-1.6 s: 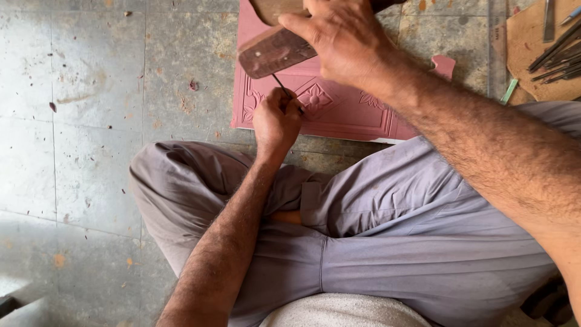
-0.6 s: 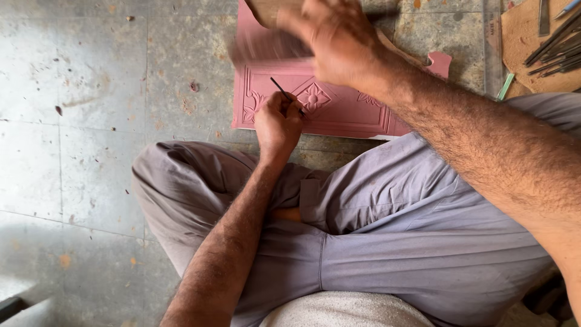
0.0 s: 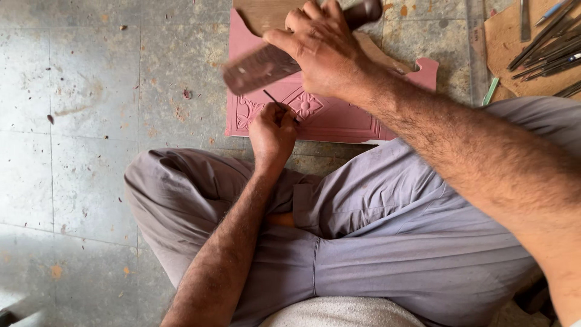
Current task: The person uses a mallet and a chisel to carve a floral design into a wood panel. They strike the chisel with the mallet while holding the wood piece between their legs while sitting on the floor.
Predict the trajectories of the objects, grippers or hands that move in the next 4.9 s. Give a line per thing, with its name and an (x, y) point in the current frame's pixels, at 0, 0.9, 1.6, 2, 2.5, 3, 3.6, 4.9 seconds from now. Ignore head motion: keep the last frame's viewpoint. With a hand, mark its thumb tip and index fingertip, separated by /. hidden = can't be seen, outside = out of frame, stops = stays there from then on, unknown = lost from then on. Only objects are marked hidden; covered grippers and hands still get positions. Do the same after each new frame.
dark wooden mallet: (286, 56) (279, 48) (308, 45) (274, 48) (267, 60) (279, 66) (283, 61) outside
thin metal chisel: (281, 106) (283, 109) (280, 107) (285, 108) (287, 109) (291, 110) (294, 109) hidden
left hand: (287, 113)/(289, 112) (292, 115)/(293, 113) (290, 113)/(286, 107) (292, 114)/(290, 108) (296, 114)/(295, 112) (298, 115)/(298, 113) (301, 117)/(301, 115) (372, 145)/(383, 129)
right hand: (310, 59)/(272, 37) (292, 73)/(268, 21) (334, 66)/(303, 21) (314, 53)/(277, 14) (304, 61)/(264, 38) (303, 66)/(269, 44) (310, 68)/(278, 40) outside

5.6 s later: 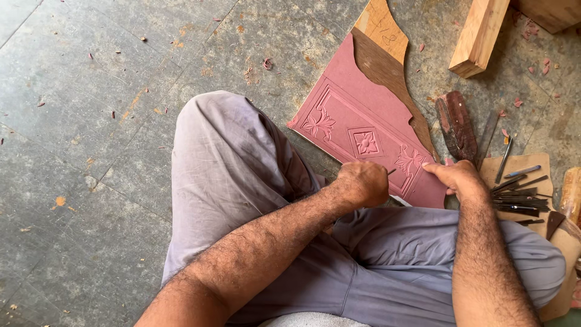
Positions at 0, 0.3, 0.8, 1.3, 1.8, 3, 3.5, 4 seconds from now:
dark wooden mallet: (458, 130) (458, 130) (458, 130) (458, 130) (458, 130) (451, 134) (406, 90) hidden
thin metal chisel: (389, 174) (380, 174) (381, 166) (395, 176) (397, 179) hidden (297, 96) (296, 94)
left hand: (377, 187)/(371, 186) (370, 190)/(366, 185) (378, 179)/(366, 178) (392, 184)/(381, 185) (397, 187)/(385, 188) (337, 138)/(335, 143) (303, 105)/(301, 99) (302, 105)/(300, 98)
right hand: (426, 167)/(446, 169) (427, 156)/(447, 156) (423, 144)/(439, 133) outside (342, 325)/(329, 294) (435, 153)/(477, 142) (400, 99)/(419, 76) unknown

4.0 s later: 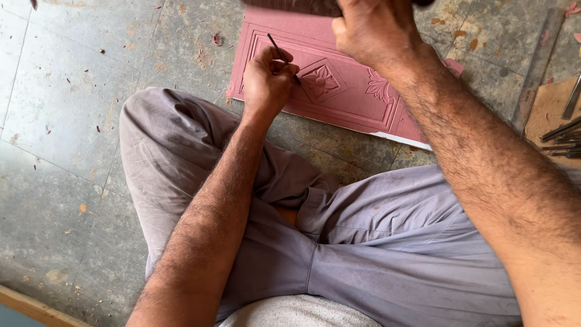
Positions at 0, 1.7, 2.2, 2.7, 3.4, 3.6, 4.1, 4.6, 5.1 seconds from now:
dark wooden mallet: hidden (327, 5) hidden hidden (370, 10) outside (499, 89) (364, 1) outside
thin metal chisel: (284, 58) (298, 65) (301, 66) (302, 69) (313, 70) (263, 23) (274, 47) (285, 62) (292, 64)
left hand: (295, 67)/(291, 60) (308, 76)/(306, 72) (311, 76)/(310, 74) (311, 79)/(311, 77) (318, 78)/(317, 75) (278, 32)/(278, 27) (284, 54)/(285, 49) (295, 67)/(290, 61) (302, 71)/(299, 66)

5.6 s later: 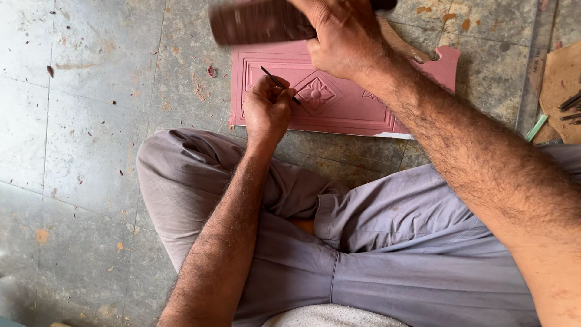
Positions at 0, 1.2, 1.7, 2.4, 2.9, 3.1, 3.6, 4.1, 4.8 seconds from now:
dark wooden mallet: (286, 18) (302, 35) (300, 39) (314, 37) outside outside (511, 9) stops
thin metal chisel: (281, 85) (286, 87) (287, 88) (291, 89) (248, 72) (277, 89) (349, 100) (364, 106) hidden
left hand: (292, 91)/(288, 88) (296, 95)/(294, 92) (299, 95)/(297, 92) (302, 96)/(300, 93) (261, 74)/(261, 70) (275, 80)/(278, 77) (335, 113)/(334, 107) (354, 122)/(352, 127) (314, 77)/(315, 71)
right hand: (319, 27)/(286, 4) (323, 27)/(287, 4) (320, 30)/(289, 4) (329, 29)/(306, 13) (493, 9)/outside (510, 34)/(550, 3) outside (419, 73)/(436, 55) (397, 98)/(409, 85)

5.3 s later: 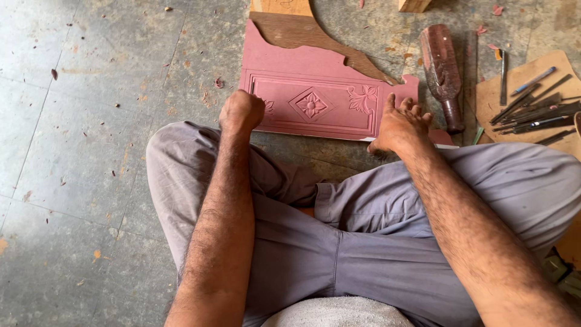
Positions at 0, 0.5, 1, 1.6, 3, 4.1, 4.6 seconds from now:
thin metal chisel: hidden hidden hidden hidden (236, 67) hidden (265, 108)
pink carved wood panel: (325, 86) (327, 85) (325, 83) (288, 88) (273, 70) (248, 84) (293, 87)
left hand: (251, 105)/(246, 109) (231, 75)/(225, 81) (230, 72)/(225, 78) (210, 92)/(208, 98) (229, 79)/(229, 80) (211, 90)/(210, 95) (266, 111)/(261, 116)
right hand: (369, 151)/(395, 93) (368, 150)/(395, 91) (362, 141)/(393, 82) (353, 120)/(363, 69) (306, 117)/(319, 114) (282, 129)/(296, 99) (337, 114)/(345, 107)

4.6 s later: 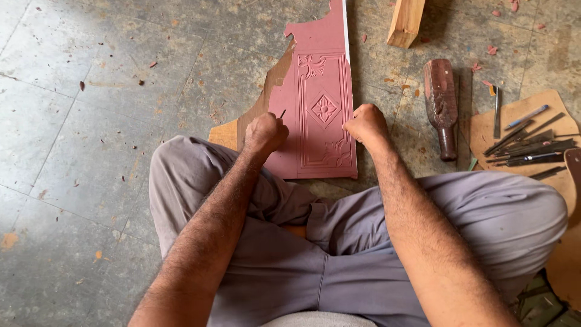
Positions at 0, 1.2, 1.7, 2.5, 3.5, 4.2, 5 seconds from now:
dark wooden mallet: (441, 104) (441, 104) (438, 106) (413, 74) (383, 67) (374, 70) (379, 68)
thin metal chisel: (280, 118) (291, 113) (304, 95) (331, 88) (340, 92) stops
pink carved wood panel: (307, 98) (312, 116) stops
left hand: (280, 121)/(275, 126) (293, 110)/(296, 118) (303, 97)/(308, 96) (327, 96)/(336, 87) (334, 99)/(339, 98) (333, 95)/(339, 98) (335, 100)/(336, 102)
right hand: (348, 127)/(356, 121) (427, 119)/(447, 109) (419, 121)/(447, 118) (410, 95)/(429, 61) (386, 95)/(399, 59) (374, 98)/(389, 51) (376, 94)/(393, 49)

